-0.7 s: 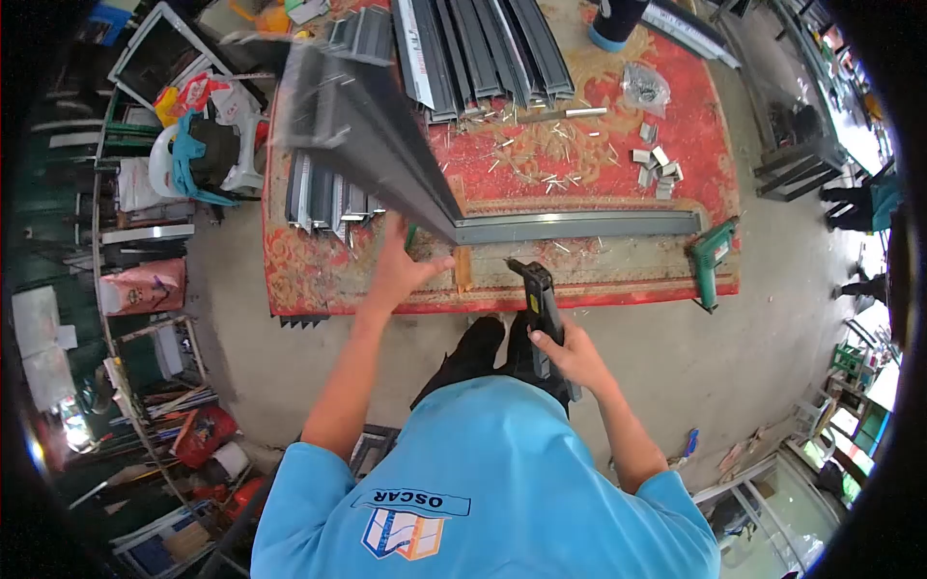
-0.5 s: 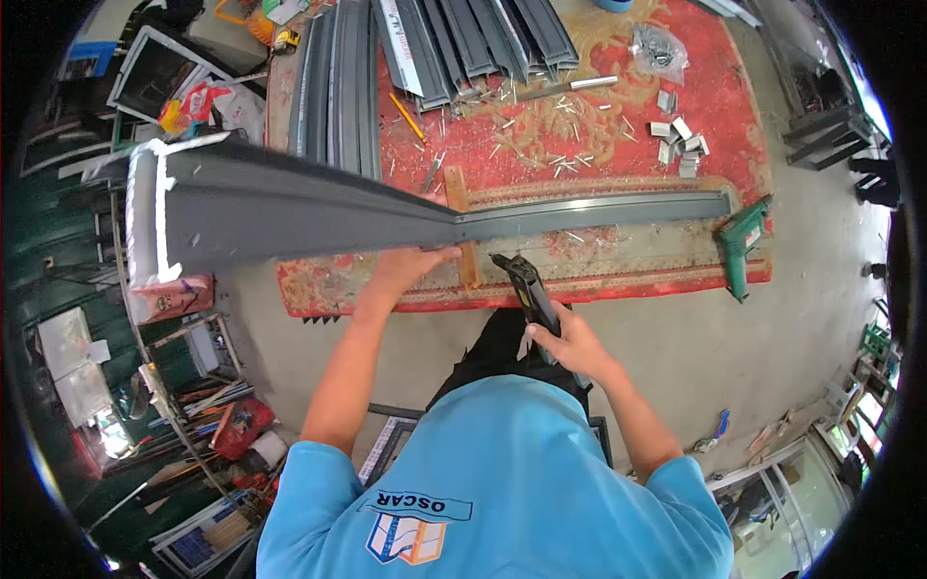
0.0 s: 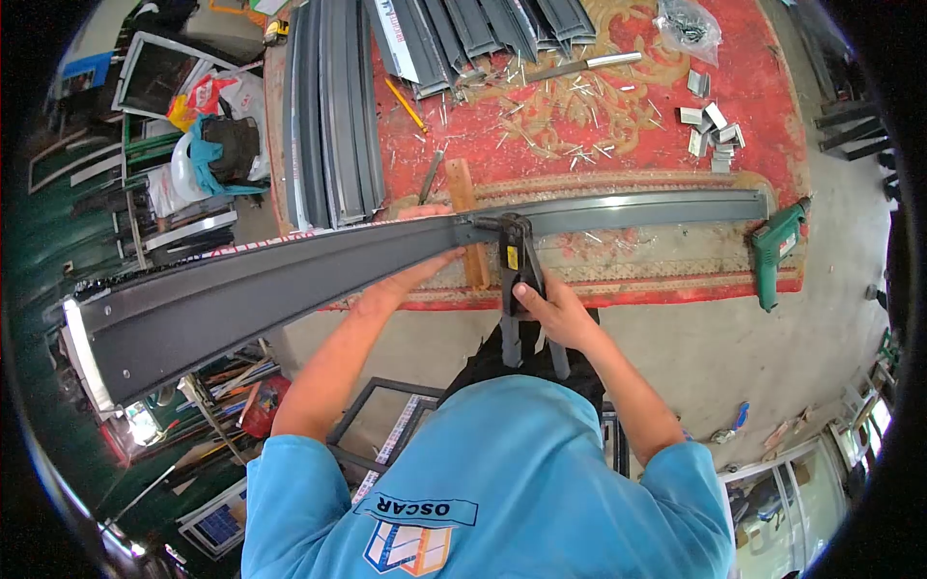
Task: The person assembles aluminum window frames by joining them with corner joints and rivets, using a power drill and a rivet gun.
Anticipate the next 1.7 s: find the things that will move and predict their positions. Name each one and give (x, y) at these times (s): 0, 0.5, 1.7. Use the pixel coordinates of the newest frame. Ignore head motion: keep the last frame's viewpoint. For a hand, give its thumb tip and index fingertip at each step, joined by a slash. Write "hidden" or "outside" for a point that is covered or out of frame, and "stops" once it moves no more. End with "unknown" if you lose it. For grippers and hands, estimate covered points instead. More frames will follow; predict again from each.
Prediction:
right hand: (518, 286)/(518, 284) (508, 276)/(505, 270) (479, 281)/(494, 286)

